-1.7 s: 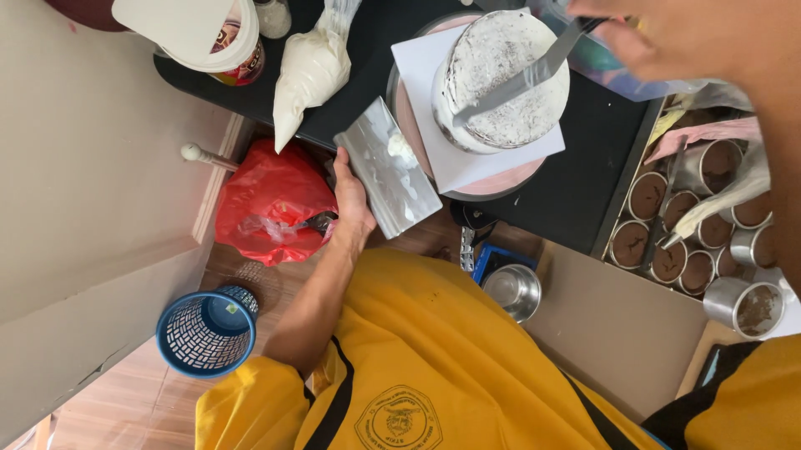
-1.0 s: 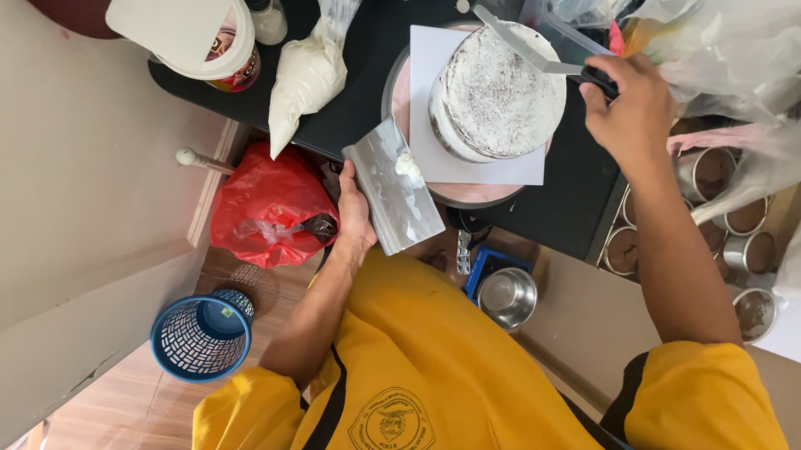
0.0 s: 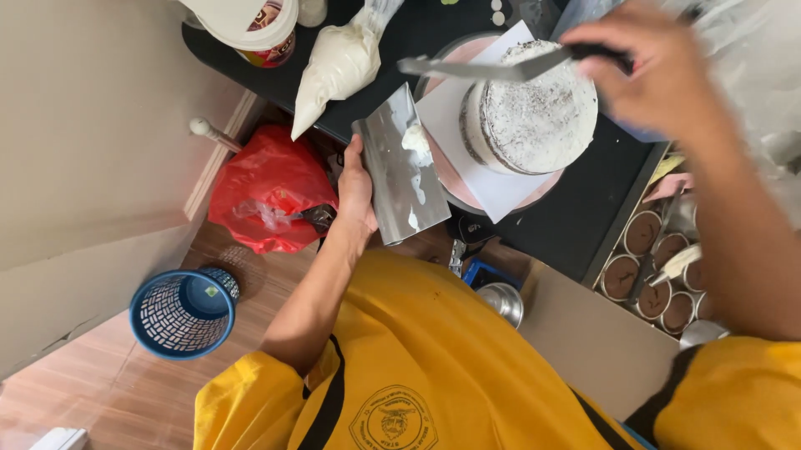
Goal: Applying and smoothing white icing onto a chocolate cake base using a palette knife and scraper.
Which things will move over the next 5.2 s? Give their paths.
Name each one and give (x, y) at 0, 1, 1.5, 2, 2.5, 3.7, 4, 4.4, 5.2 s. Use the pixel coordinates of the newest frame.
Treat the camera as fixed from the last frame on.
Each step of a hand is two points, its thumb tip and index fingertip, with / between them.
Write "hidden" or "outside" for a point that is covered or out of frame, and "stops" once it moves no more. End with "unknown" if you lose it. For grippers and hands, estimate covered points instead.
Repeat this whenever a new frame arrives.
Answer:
offset palette knife with black handle: (526, 69) hidden hidden hidden (486, 114) (592, 43) (569, 54) (555, 118) (576, 130)
metal bench scraper: (402, 165) (415, 178) (417, 177) (405, 148) (435, 150) (400, 154) (403, 142) (393, 158) (401, 176)
white-iced chocolate cake on square board: (531, 109) (528, 100) (527, 104) (526, 108) (528, 98) (528, 113) (529, 113) (523, 114) (510, 109)
round pink cake turntable: (493, 127) (493, 118) (494, 120) (496, 120) (501, 113) (494, 124) (496, 124) (495, 123) (479, 120)
left hand: (356, 135)/(392, 136) (367, 146)/(398, 151) (370, 146)/(401, 152) (356, 120)/(389, 126) (378, 100)/(423, 111) (360, 120)/(396, 126) (363, 110)/(400, 115) (352, 127)/(388, 128) (359, 141)/(388, 145)

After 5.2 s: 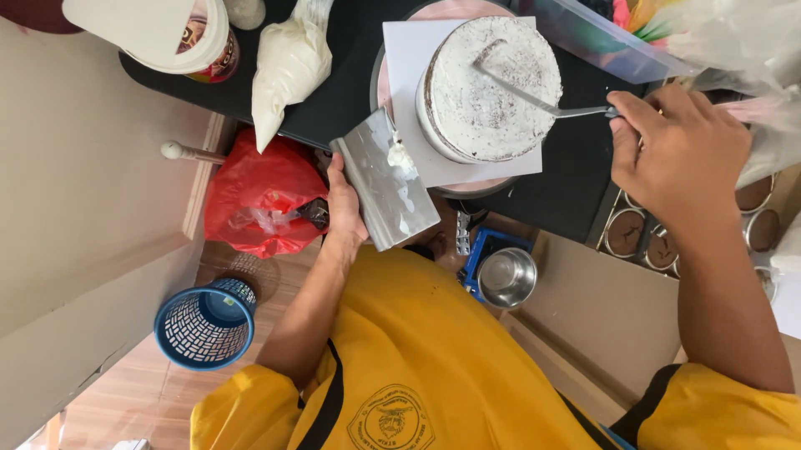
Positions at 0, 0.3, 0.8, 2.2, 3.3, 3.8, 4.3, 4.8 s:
offset palette knife with black handle: (558, 112) (591, 139) (614, 147) (613, 248) (594, 205) (557, 170) (565, 179) (562, 177)
metal bench scraper: (386, 180) (376, 160) (392, 176) (646, 262) (526, 171) (528, 210) stops
white-iced chocolate cake on square board: (489, 90) (490, 92) (475, 101) (475, 101) (475, 101) (475, 101) (493, 128) (483, 113)
round pink cake turntable: (461, 103) (460, 106) (450, 114) (450, 114) (450, 114) (450, 114) (468, 132) (457, 128)
left hand: (334, 152)/(367, 149) (325, 136)/(359, 131) (327, 150)/(364, 138) (642, 230)/(647, 245) (512, 161)/(506, 143) (407, 236)/(401, 222) (367, 142)/(375, 141) (388, 172)/(388, 161)
right hand: (632, 124)/(623, 106) (663, 141)/(646, 121) (682, 179)/(692, 156) (673, 282)/(650, 275) (596, 238)/(605, 231) (572, 184)/(580, 179) (562, 128)/(557, 131) (565, 207)/(576, 195)

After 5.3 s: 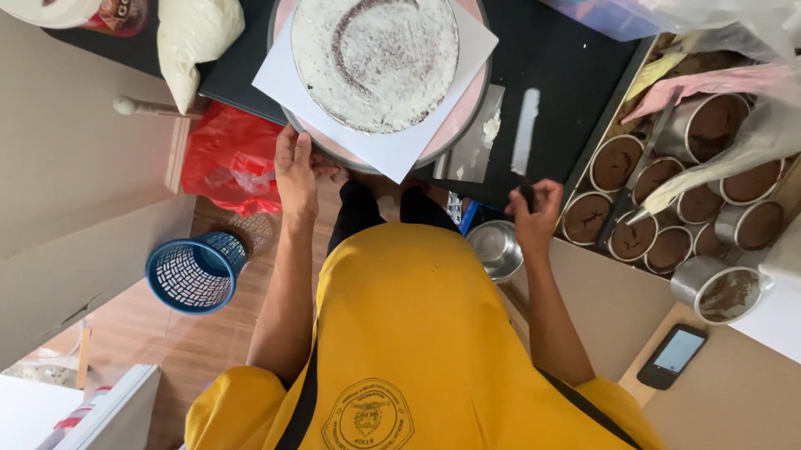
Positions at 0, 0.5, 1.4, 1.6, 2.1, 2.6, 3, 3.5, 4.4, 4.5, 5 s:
offset palette knife with black handle: (522, 153) (551, 164) (537, 151) (529, 172) (524, 116) (524, 116) (524, 116) (524, 116) (551, 103) (550, 110) (584, 146)
metal bench scraper: (473, 140) (473, 140) (473, 140) (473, 140) (473, 140) (473, 140) (473, 140) (473, 140) (473, 140) (473, 140) (500, 124)
white-iced chocolate cake on square board: (374, 58) (390, 67) (401, 31) stops
round pink cake turntable: (378, 75) (390, 79) (398, 50) stops
left hand: (302, 133)/(303, 119) (340, 169)/(351, 163) (418, 221)/(420, 218) (393, 224)/(395, 220) (317, 120)/(287, 78) (356, 95)/(356, 62) (383, 137)/(381, 100) (319, 128)/(290, 102) (270, 94)/(250, 79) (279, 100)/(270, 90) (471, 153)/(449, 140)
right hand: (516, 190)/(535, 185) (553, 197)/(532, 191) (547, 175)/(553, 163) (534, 182)/(541, 169) (538, 165)/(562, 137) (462, 163)/(464, 148) (408, 158)/(411, 143) (520, 145)/(526, 122) (559, 148)/(573, 134) (557, 161)/(565, 147) (572, 186)/(564, 173)

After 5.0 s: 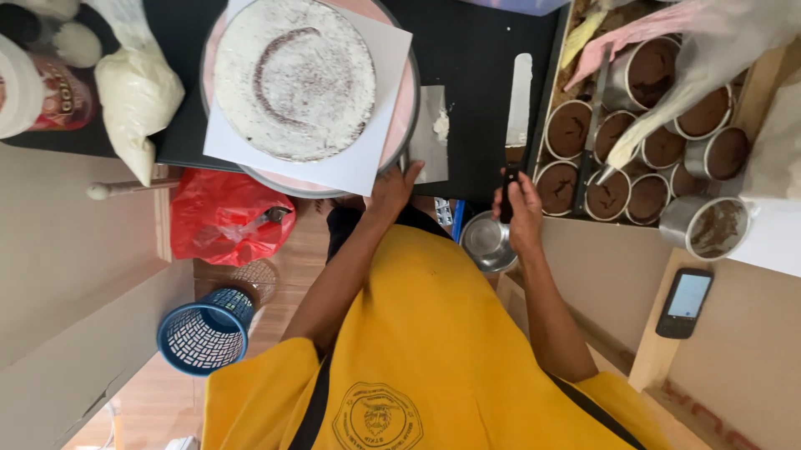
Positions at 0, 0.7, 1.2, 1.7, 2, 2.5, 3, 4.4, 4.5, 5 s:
offset palette knife with black handle: (516, 138) (522, 167) (608, 162) (524, 204) (610, 145) (590, 195) (550, 176) (422, 178) stops
metal bench scraper: (427, 135) (486, 134) (526, 137) (544, 119) (566, 126) (526, 134) (433, 142) (290, 184) stops
white-iced chocolate cake on square board: (295, 80) (295, 80) (295, 80) (295, 80) (295, 80) (295, 80) (295, 80) (307, 103) stops
round pink cake turntable: (310, 93) (310, 93) (310, 93) (310, 93) (310, 93) (310, 93) (310, 93) (316, 111) stops
left hand: (415, 167)/(391, 159) (458, 152)/(455, 160) (482, 156)/(483, 168) (483, 146)/(484, 165) (494, 149)/(492, 168) (465, 158)/(463, 168) (396, 161)/(385, 159) (219, 184)/(254, 174) (221, 181)/(254, 174) (243, 184)/(268, 177)
right hand: (513, 182)/(505, 170) (542, 192)/(550, 170) (604, 200)/(571, 204) (557, 218)/(537, 226) (599, 198)/(608, 172) (589, 221)/(603, 204) (549, 207)/(562, 191) (437, 220)/(439, 190) stops

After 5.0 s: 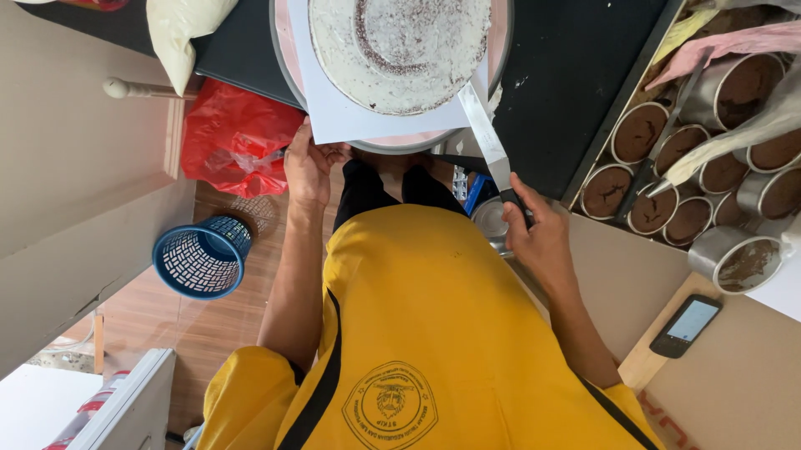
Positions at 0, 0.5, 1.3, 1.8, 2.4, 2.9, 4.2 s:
offset palette knife with black handle: (496, 160) (483, 170) (465, 183) (492, 161) (485, 167) (500, 161) (495, 169)
white-iced chocolate cake on square board: (399, 45) (402, 46) (405, 47) (407, 48) (406, 47) (410, 44) (417, 41)
left hand: (303, 121)/(329, 119) (308, 125)/(339, 136) (350, 149)/(371, 152) (334, 140)/(348, 144) (347, 144)/(365, 148) (352, 149)/(364, 150) (351, 151)/(366, 147)
right hand: (505, 207)/(510, 176) (496, 215)/(500, 186) (483, 232)/(487, 201) (500, 209)/(507, 179) (496, 213)/(501, 184) (511, 209)/(514, 180) (504, 214)/(505, 185)

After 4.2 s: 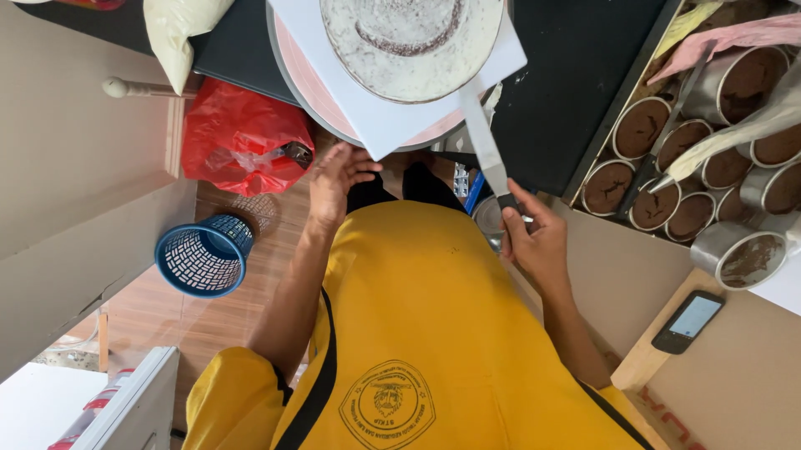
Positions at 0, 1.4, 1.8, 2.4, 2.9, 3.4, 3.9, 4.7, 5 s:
offset palette knife with black handle: (492, 167) (495, 150) (482, 155) (474, 163) (477, 155) (456, 173) (508, 131) (493, 150) (482, 158)
left hand: (347, 150)/(362, 146) (324, 136)/(350, 141) (340, 139)/(363, 140) (365, 149)/(380, 147) (349, 141)/(364, 140) (345, 138)/(361, 137) (299, 107)/(315, 108) stops
right hand: (501, 213)/(502, 184) (506, 197)/(510, 167) (497, 201)/(499, 171) (489, 213)/(489, 183) (492, 201)/(494, 171) (480, 220)/(477, 189) (525, 180)/(526, 149) (510, 195)/(511, 162) (499, 200)/(500, 169)

